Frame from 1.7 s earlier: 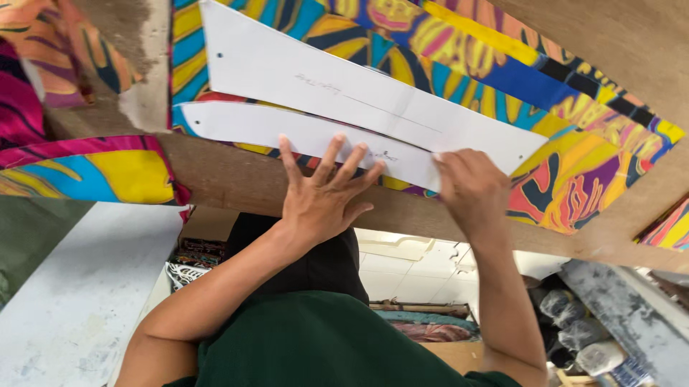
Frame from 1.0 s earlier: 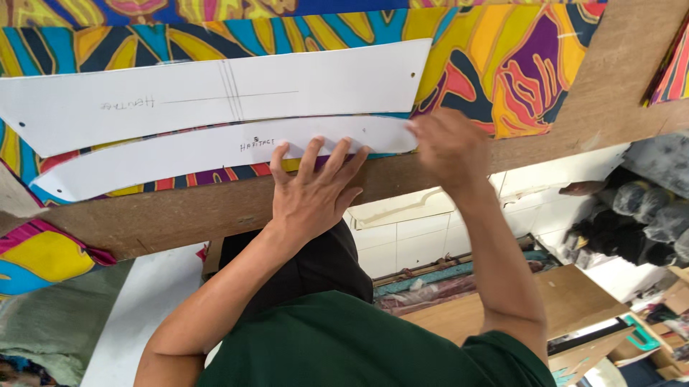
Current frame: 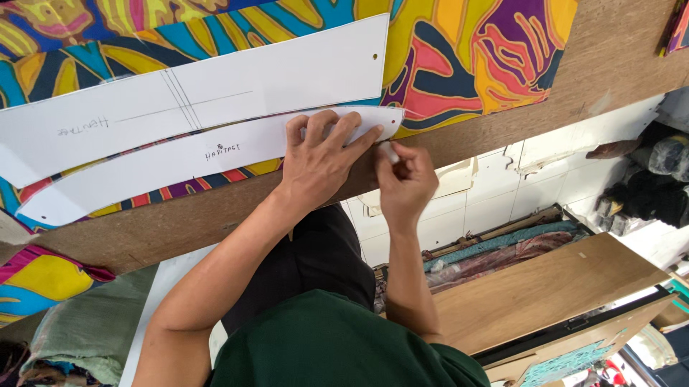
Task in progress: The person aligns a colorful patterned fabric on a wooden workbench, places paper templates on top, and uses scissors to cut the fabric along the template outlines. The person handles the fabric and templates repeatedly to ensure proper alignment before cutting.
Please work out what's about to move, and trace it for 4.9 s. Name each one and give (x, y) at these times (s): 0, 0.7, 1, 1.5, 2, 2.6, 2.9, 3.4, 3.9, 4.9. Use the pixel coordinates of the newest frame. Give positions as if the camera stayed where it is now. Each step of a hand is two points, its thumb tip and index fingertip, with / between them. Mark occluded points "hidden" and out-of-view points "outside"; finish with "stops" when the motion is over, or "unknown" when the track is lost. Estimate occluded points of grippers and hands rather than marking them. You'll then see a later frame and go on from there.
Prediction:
white tailor's chalk: (389, 153) (415, 129) (399, 146) (352, 153) (425, 144) hidden hidden hidden hidden (71, 230)
left hand: (346, 149)/(375, 127) (317, 143)/(339, 129) (321, 145)/(340, 130) (323, 145)/(338, 129) (318, 149)/(334, 133) (208, 164)/(228, 147) (192, 184)/(204, 159) (72, 200)/(115, 189) (93, 203)/(125, 190) (204, 210)/(182, 181)
right hand: (388, 147)/(399, 144) (407, 127)/(420, 117) (391, 143)/(400, 142) (363, 152)/(357, 147) (432, 146)/(422, 140) (324, 148)/(324, 144) (236, 170)/(223, 168) (156, 199)/(145, 202) (65, 238)/(45, 236) (68, 230)/(69, 229)

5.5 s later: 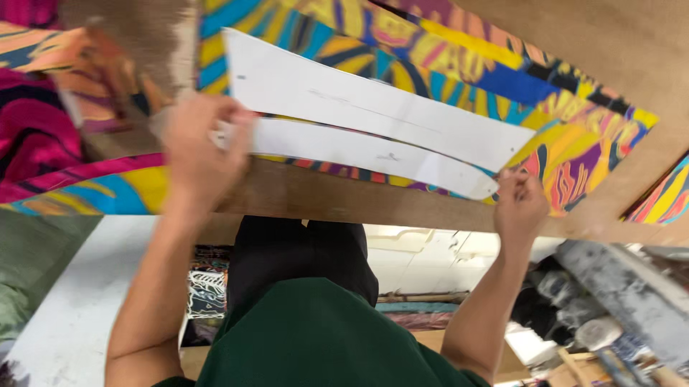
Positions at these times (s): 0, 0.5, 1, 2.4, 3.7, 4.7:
white tailor's chalk: (402, 170) (526, 180) (527, 178) (539, 184) (357, 78) (409, 86)
left hand: (249, 121)/(239, 119) (224, 82)/(210, 86) (231, 87)/(217, 91) (231, 95)/(222, 92) (374, 177)/(381, 136) (377, 171)/(387, 123)
right hand: (504, 173)/(503, 182) (507, 157)/(510, 168) (502, 155)/(509, 168) (516, 160)/(522, 172) (369, 88)/(365, 78) (414, 93)/(416, 85)

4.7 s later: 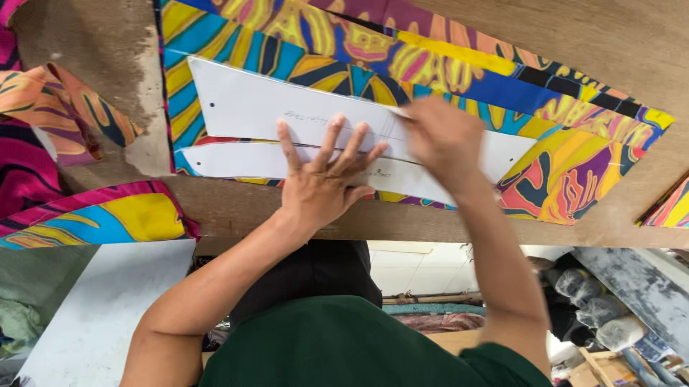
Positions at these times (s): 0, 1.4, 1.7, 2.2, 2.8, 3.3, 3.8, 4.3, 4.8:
white tailor's chalk: (398, 112) (544, 149) (501, 194) (409, 164) (492, 195) (374, 157) (290, 118) (190, 71) hidden
left hand: (372, 194)/(379, 146) (479, 179)/(506, 172) (468, 175)/(493, 169) (384, 155)/(406, 145) (360, 139)/(383, 132) (246, 96)/(294, 108) (252, 110)/(284, 114) (322, 177)/(323, 138) (328, 173)/(330, 139)
right hand: (404, 119)/(406, 111) (534, 148)/(548, 146) (495, 193)/(506, 188) (422, 175)/(422, 165) (504, 202)/(502, 196) (373, 157)/(377, 158) (208, 146)/(209, 145) (187, 67)/(194, 59) (213, 128)/(220, 127)

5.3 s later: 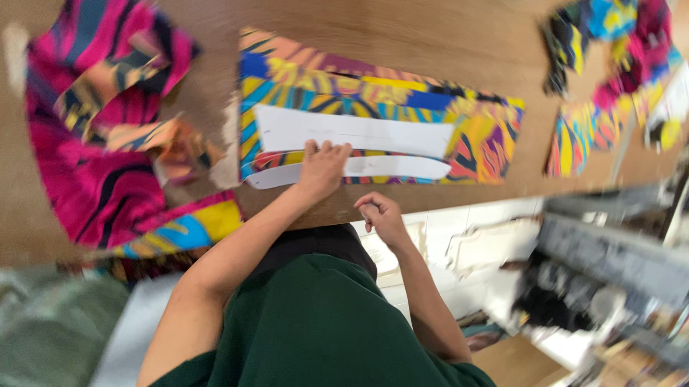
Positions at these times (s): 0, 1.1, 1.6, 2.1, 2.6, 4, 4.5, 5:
wide white paper collar template: (353, 132) (499, 129) (610, 178) (635, 128) (607, 152) stops
narrow curved white paper template: (353, 167) (500, 146) (613, 180) (637, 129) (609, 154) stops
black-handled scissors: (556, 73) (556, 73) (556, 73) (556, 73) (556, 73) (441, 219) (438, 204) (448, 185)
left hand: (334, 168)/(344, 148) (521, 191)/(528, 161) (554, 219)/(554, 202) (503, 220)/(495, 208) (467, 227)/(461, 217) (431, 193)/(432, 194) (425, 175)/(421, 189) (426, 175)/(423, 189)
right hand: (361, 205)/(358, 209) (509, 190)/(512, 170) (672, 200)/(677, 194) (634, 167)/(631, 174) (567, 100)/(579, 86) (442, 239)/(430, 248) (429, 225)/(425, 238) (438, 202)/(429, 217)

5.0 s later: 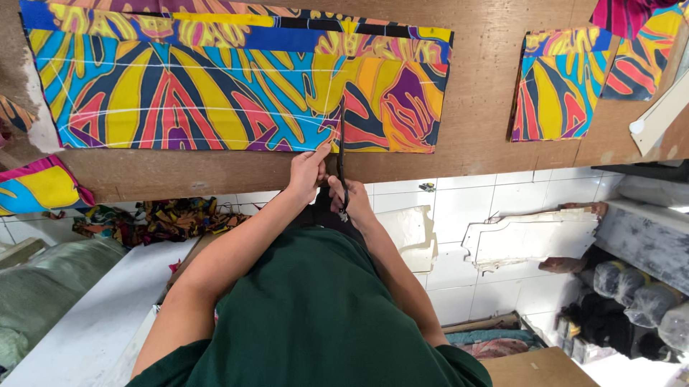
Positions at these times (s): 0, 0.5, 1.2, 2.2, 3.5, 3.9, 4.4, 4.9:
black-handled scissors: (341, 156) (342, 138) (342, 97) (501, 36) outside outside (511, 62) (374, 166)
long folded colorful patterned fabric: (242, 84) (242, 84) (242, 84) (242, 84) (242, 84) (242, 84) (242, 84) (234, 117)
square yellow and purple fabric offcut: hidden hidden (397, 87) (406, 99) outside (562, 93) (546, 88) (546, 88)
left hand: (326, 146)/(322, 162) (326, 146)/(321, 164) (325, 145)/(320, 161) (389, 163)/(397, 149) (653, 127)/outside (502, 183)/(507, 171) (347, 142)/(336, 119) (302, 136)/(278, 113)
right hand: (334, 177)/(333, 195) (335, 154)/(334, 175) (335, 107)/(334, 133) (458, 69)/(492, 64) outside (605, 149)/(609, 141) (471, 89)/(485, 65) (424, 161)/(431, 167)

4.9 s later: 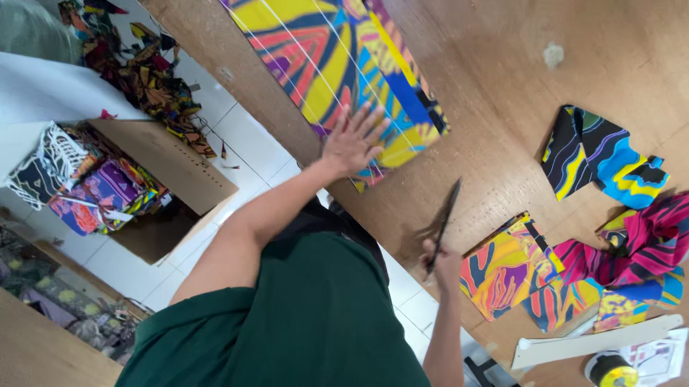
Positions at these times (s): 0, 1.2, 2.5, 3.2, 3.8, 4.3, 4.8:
black-handled scissors: (442, 226) (372, 182) (351, 142) (335, 113) (312, 83) (289, 58) (289, 54)
long folded colorful patterned fabric: (339, 75) (356, 92) (354, 95) (358, 89) (361, 87) (358, 83) (343, 60)
left hand: (382, 146)/(389, 116) (353, 162)/(352, 177) (353, 175)/(354, 187) (358, 176)/(360, 188) (359, 178)/(359, 191) (358, 175)/(357, 190) (289, 78)/(274, 41)
right hand: (429, 241)/(426, 249) (376, 217)/(382, 228) (373, 186)/(382, 199) (365, 163)/(374, 177) (352, 135)/(367, 149) (338, 117)/(356, 131) (340, 116)/(353, 130)

